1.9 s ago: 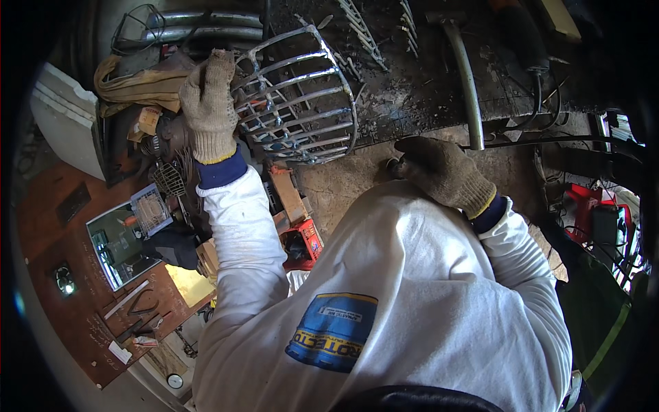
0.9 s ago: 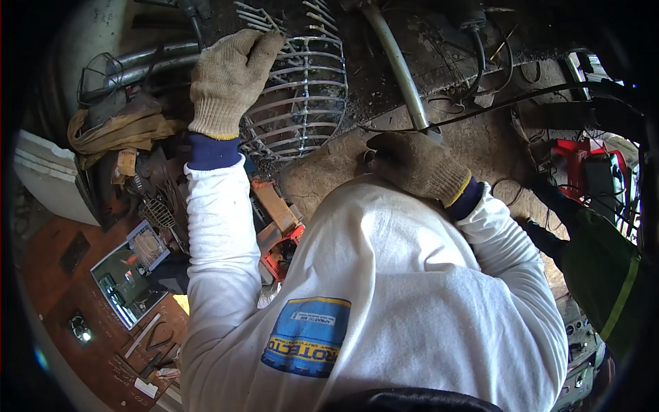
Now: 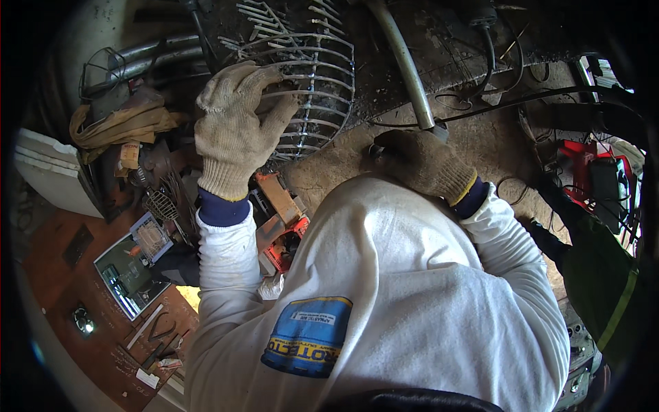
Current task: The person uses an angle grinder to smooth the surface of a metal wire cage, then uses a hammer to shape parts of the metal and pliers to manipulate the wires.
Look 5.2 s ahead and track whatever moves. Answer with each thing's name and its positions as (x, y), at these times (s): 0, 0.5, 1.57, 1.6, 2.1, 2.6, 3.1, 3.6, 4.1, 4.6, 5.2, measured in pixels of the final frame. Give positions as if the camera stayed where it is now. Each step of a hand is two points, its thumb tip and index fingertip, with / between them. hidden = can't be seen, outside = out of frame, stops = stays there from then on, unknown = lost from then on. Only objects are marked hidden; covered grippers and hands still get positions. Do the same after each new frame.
curved metal wire cage: (301, 95) (298, 96) (216, 120) (224, 116) (238, 145) (224, 144) (226, 145) (233, 141) (243, 127) (240, 141) (214, 155)
steel hammer with pipe handle: (402, 57) (402, 57) (333, 22) (329, 19) (342, 15) (366, 46) (315, 122) (396, 121) (331, 124) (379, 131) (335, 146)
left hand: (291, 100)/(274, 73) (282, 63)/(256, 38) (171, 191)/(177, 167) (176, 190)/(178, 168) (198, 181)/(204, 156) (213, 185)/(200, 168) (231, 191)/(212, 168) (234, 189)/(214, 171) (249, 171)/(231, 159) (239, 187)/(217, 174) (225, 206)/(199, 187)
right hand: (380, 166)/(383, 139) (388, 151)/(390, 123) (335, 94)/(333, 65) (327, 91)/(327, 65) (328, 67)/(337, 37) (333, 110)/(333, 40) (312, 179)/(314, 117) (351, 197)/(351, 92) (323, 178)/(317, 127) (342, 191)/(345, 116) (330, 204)/(335, 126)

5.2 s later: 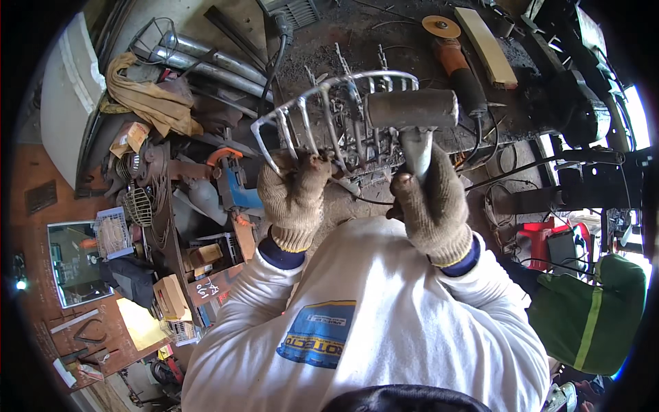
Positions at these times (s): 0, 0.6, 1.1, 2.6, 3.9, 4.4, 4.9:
curved metal wire cage: (336, 124) (333, 122) (338, 118) (328, 132) (337, 139) (320, 144) (313, 144)
steel hammer with pipe handle: (416, 146) (443, 155) (440, 143) (464, 134) (428, 137) (415, 147) (417, 131)
left hand: (318, 165)/(300, 144) (301, 167)/(290, 135) (317, 154)/(295, 132) (286, 152)/(272, 135) (300, 142)/(289, 139) (294, 155)/(279, 146) (295, 156)/(280, 144)
right hand: (409, 177)/(419, 136) (414, 180)/(427, 139) (414, 171)/(424, 133) (449, 147)/(450, 129) (420, 145)/(418, 131) (407, 155)/(408, 151) (402, 138)/(408, 122)

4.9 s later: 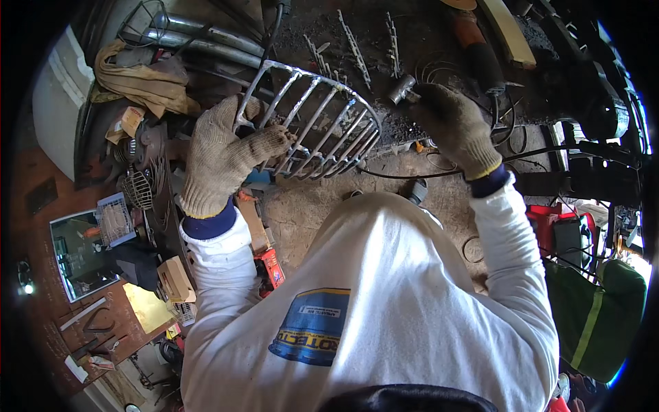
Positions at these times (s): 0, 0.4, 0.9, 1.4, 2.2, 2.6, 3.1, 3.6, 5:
curved metal wire cage: (311, 122) (324, 124) (320, 123) (323, 126) (340, 112) (351, 102) (340, 104) (342, 101) (346, 120)
steel hammer with pipe handle: (427, 105) (442, 121) stops
welding electrode holder with rod: hidden hidden hidden hidden (621, 161) (596, 163) (604, 161) (612, 173) (454, 238)
left hand: (290, 137)/(273, 123) (309, 143)/(292, 117) (286, 141)/(266, 112) (315, 164)/(274, 123) (323, 126)/(296, 90) (336, 116)/(308, 76) (305, 92)/(288, 79) (307, 85)/(291, 76) (341, 137)/(301, 103)
right hand: (413, 113)/(418, 95) (393, 130)/(371, 126) (372, 151)/(378, 117) (467, 128)/(434, 114) (610, 169)/(610, 171) (584, 141)/(583, 151) (589, 139)/(591, 145) (596, 147)/(599, 150) (424, 248)/(444, 225)

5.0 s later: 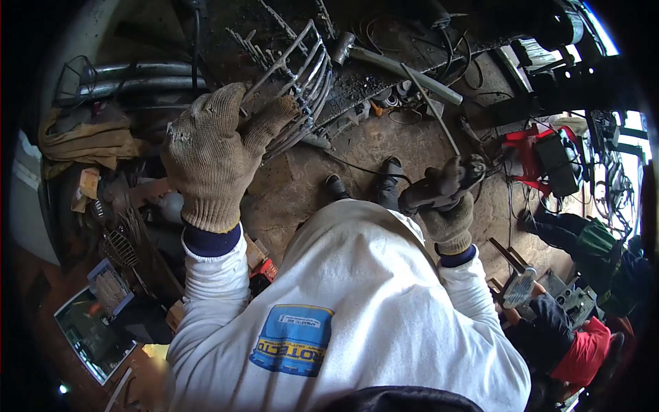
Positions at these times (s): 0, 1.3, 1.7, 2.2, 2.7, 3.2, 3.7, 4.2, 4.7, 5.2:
curved metal wire cage: (291, 91) (294, 87) (294, 87) (295, 84) (290, 82) (288, 82) (288, 82) (293, 82) (291, 83) (260, 80)
welding electrode holder with rod: (449, 182) (395, 163) (394, 161) (390, 160) (403, 153) (391, 152) (390, 152) (393, 148) (392, 144) (433, 130)
left hand: (292, 110)/(237, 90) (290, 119)/(233, 102) (292, 117)/(235, 100) (291, 113)/(236, 93) (288, 98)/(244, 80) (286, 98)/(244, 83) (291, 101)/(245, 90) (294, 99)/(250, 88) (298, 88)/(248, 91) (268, 67)/(229, 79)
right hand: (420, 203)/(433, 173) (391, 194)/(397, 161) (391, 193)/(396, 159) (389, 189)/(397, 158) (397, 184)/(402, 156) (392, 184)/(396, 159) (392, 188)/(394, 158) (399, 189)/(398, 162) (396, 181)/(398, 153) (423, 167)/(424, 140)

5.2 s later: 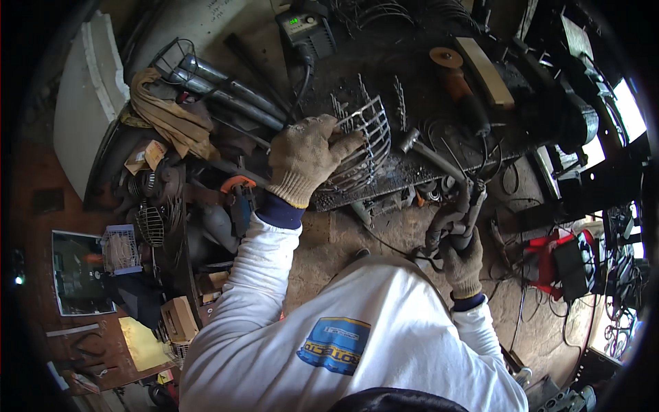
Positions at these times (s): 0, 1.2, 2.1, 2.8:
curved metal wire cage: (355, 146) (351, 121) stops
welding electrode holder with rod: (460, 216) (433, 196) (451, 104) (433, 101)
left hand: (364, 140)/(333, 136) (349, 108)/(326, 101) (360, 106)/(332, 102) (360, 107)/(329, 105)
right hand: (447, 245)/(452, 224) (425, 227)/(432, 210) (453, 123)/(450, 135) (438, 109)/(437, 123)

